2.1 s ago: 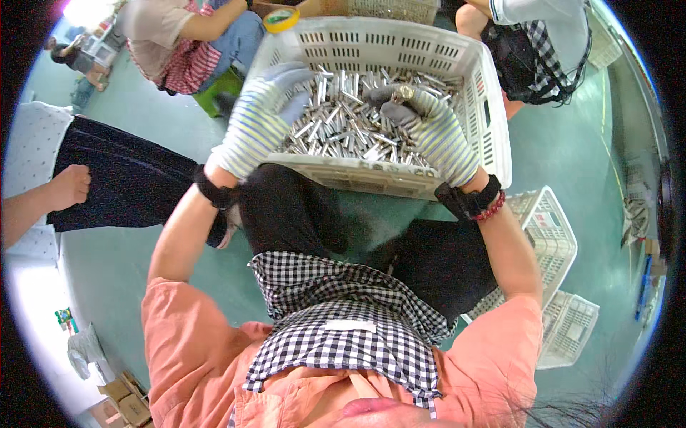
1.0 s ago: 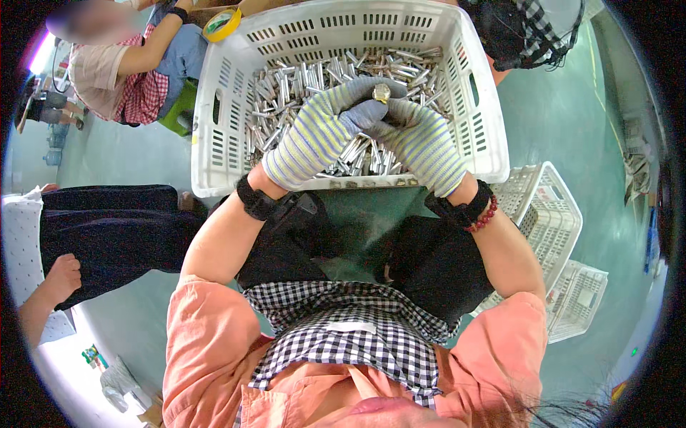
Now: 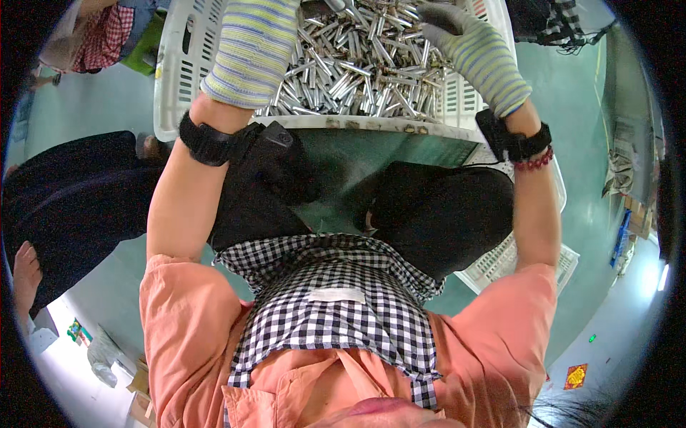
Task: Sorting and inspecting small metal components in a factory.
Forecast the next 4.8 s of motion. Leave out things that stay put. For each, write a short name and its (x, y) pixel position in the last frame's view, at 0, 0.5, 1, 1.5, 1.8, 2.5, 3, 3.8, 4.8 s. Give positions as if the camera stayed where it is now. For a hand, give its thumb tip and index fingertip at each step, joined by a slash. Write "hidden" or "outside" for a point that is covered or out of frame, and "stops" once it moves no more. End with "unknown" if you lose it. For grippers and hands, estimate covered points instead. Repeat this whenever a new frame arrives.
silver metal tube with flanged end: (337, 5) outside outside outside outside outside outside hidden outside
silver metal tube with flanged end: hidden hidden (390, 44) outside outside outside outside outside outside
right hand: (428, 29)/outside (406, 85)/(408, 75) (390, 49)/(396, 40) outside outside outside (364, 1)/outside outside outside

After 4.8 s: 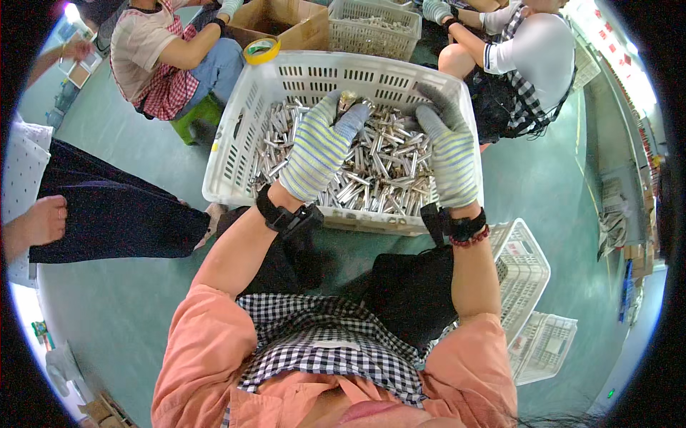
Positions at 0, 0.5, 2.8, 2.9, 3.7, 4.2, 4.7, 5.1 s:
silver metal tube with flanged end: (345, 102) (366, 104) hidden hidden hidden hidden (311, 105) (322, 105)
silver metal tube with flanged end: (366, 105) (387, 106) hidden hidden hidden (365, 115) (357, 107) (357, 103)
left hand: (364, 113)/(365, 108) (385, 115)/(389, 109) (345, 106)/(351, 94) (358, 111)/(365, 105) (344, 114)/(361, 126) (348, 112)/(369, 120) (341, 111)/(355, 118) (345, 109)/(360, 121)
right hand: (420, 115)/(422, 88) (419, 150)/(405, 145) (374, 88)/(379, 53) (396, 82)/(407, 52) (355, 129)/(346, 111) (355, 130)/(354, 114) (351, 134)/(348, 92) (360, 143)/(356, 100)

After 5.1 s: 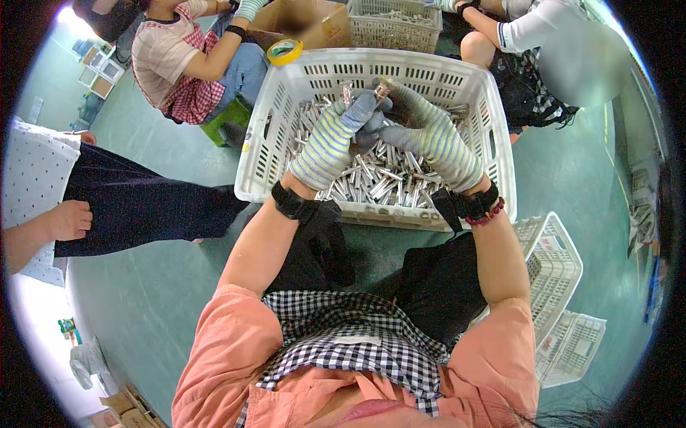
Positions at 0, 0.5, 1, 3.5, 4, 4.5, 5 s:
silver metal tube with flanged end: (346, 94) (319, 84) (319, 81) hidden hidden hidden (272, 77)
silver metal tube with flanged end: (381, 91) (332, 73) (338, 67) (369, 75) (394, 83) (353, 69) (278, 65)
striped work glove with grey palm: hidden (414, 146) (385, 159) (427, 163) (444, 169) (425, 175) (328, 136)
left hand: (370, 97)/(385, 109) (345, 80)/(353, 79) (351, 72)/(348, 78) (388, 85)/(384, 92) (394, 88)/(390, 80) (360, 79)/(353, 88) (280, 83)/(286, 88)
right hand: (386, 130)/(380, 88) (400, 91)/(363, 94) (346, 118)/(338, 97) (397, 148)/(387, 123) (351, 139)/(342, 108) (363, 166)/(357, 136) (459, 152)/(445, 126)

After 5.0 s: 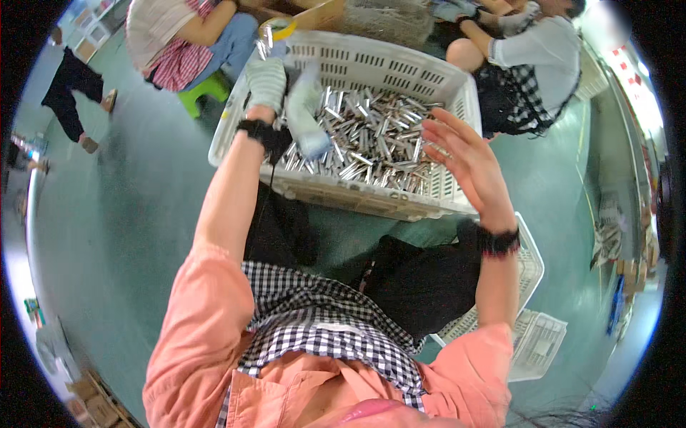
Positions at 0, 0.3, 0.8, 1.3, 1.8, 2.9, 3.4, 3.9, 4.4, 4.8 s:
silver metal tube with flanged end: (262, 48) (284, 36) (334, 47) (336, 49) (309, 48) (337, 72) (344, 68) (336, 64) (338, 58) (330, 63)
silver metal tube with flanged end: (269, 37) (301, 21) (349, 34) (349, 35) (326, 34) (357, 60) (364, 57) (356, 51) (356, 46) (363, 49)
striped work glove with grey palm: (307, 112) (319, 134) (342, 152) (346, 150) (331, 147) (350, 144) (352, 148) (342, 151) stops
left hand: (268, 55)/(272, 61) (305, 46)/(309, 49) (353, 48)/(359, 59) (356, 49)/(350, 68) (347, 52)/(353, 53) (364, 75)/(367, 88) (373, 75)/(374, 85) (367, 67)/(369, 82) (363, 59)/(366, 74) (369, 70)/(371, 68)
right hand: (440, 132)/(427, 109) (425, 59)/(427, 45) (434, 63)/(436, 58) (434, 64)/(439, 53) (434, 63)/(437, 48) (461, 45)/(479, 34) (425, 48)/(436, 37) (415, 44)/(423, 29) (404, 45)/(407, 33) (401, 26)/(371, 15)

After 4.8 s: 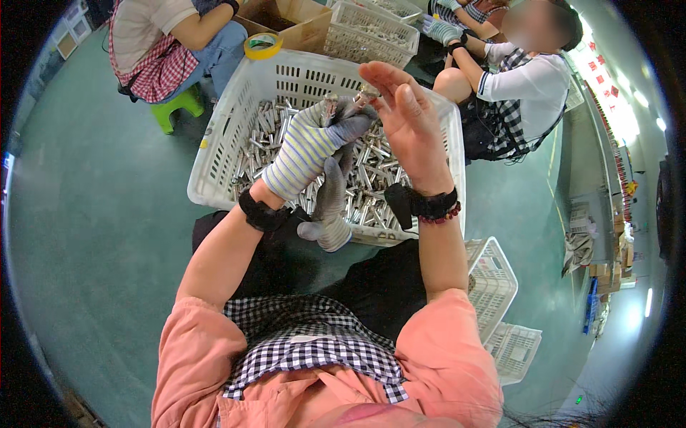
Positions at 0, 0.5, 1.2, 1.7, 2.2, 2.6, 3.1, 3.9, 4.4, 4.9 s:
silver metal tube with flanged end: (328, 110) (329, 117) (340, 121) (347, 128) (337, 124) (330, 114) (337, 117) (328, 119) (313, 111) (305, 98)
silver metal tube with flanged end: (362, 100) (367, 103) (376, 109) (384, 125) (372, 109) (362, 99) (372, 106) (351, 113) (340, 93) (323, 83)
striped work glove with grey palm: (331, 203) (340, 201) (342, 212) (340, 223) (341, 213) (338, 207) (334, 212) (337, 199) (339, 198) (334, 190)
left hand: (366, 123)/(367, 118) (362, 126)/(361, 107) (372, 134)/(373, 124) (388, 147)/(376, 159) (372, 136)/(370, 132) (363, 124)/(360, 118) (373, 133)/(361, 145) (360, 127)/(358, 114) (345, 113)/(345, 106) (337, 98)/(330, 117)
right hand: (406, 88)/(376, 66) (355, 112)/(366, 89) (361, 124)/(363, 74) (401, 131)/(367, 122) (362, 117)/(354, 112) (375, 114)/(350, 82) (375, 108)/(349, 110) (370, 100)/(346, 95) (345, 107)/(328, 97) (454, 114)/(441, 114)

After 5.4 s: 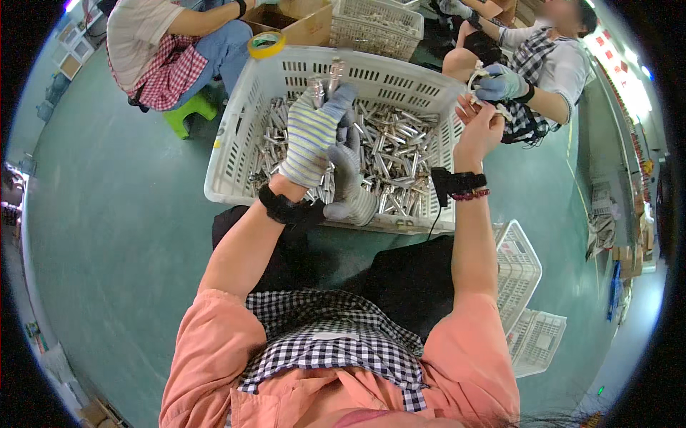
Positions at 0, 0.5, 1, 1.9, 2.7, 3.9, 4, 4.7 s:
silver metal tube with flanged end: (317, 91) (326, 92) (300, 84) (362, 124) (354, 109) (354, 109) (353, 108) (345, 100)
silver metal tube with flanged end: (336, 75) (343, 79) (314, 65) (381, 106) (371, 88) (368, 91) (368, 90) (354, 85)
white ornate curved handle: (478, 91) (398, 108) (357, 90) (402, 65) (391, 71) (382, 78) (382, 77) (356, 70)
striped work glove with grey palm: (347, 182) (349, 187) (342, 179) (350, 197) (350, 195) (349, 199) (349, 198) (351, 191)
left hand: (353, 91)/(348, 102) (360, 92)/(353, 106) (336, 82)/(342, 95) (378, 125)/(389, 84) (386, 111)/(385, 97) (383, 117)/(384, 96) (382, 117)/(384, 96) (372, 103)/(372, 84)
right hand: (491, 102)/(483, 102) (402, 95)/(388, 100) (374, 106)/(363, 103) (404, 84)/(398, 85) (409, 91)/(408, 81) (403, 94)/(405, 83) (403, 94)/(405, 83) (413, 94)/(416, 72)

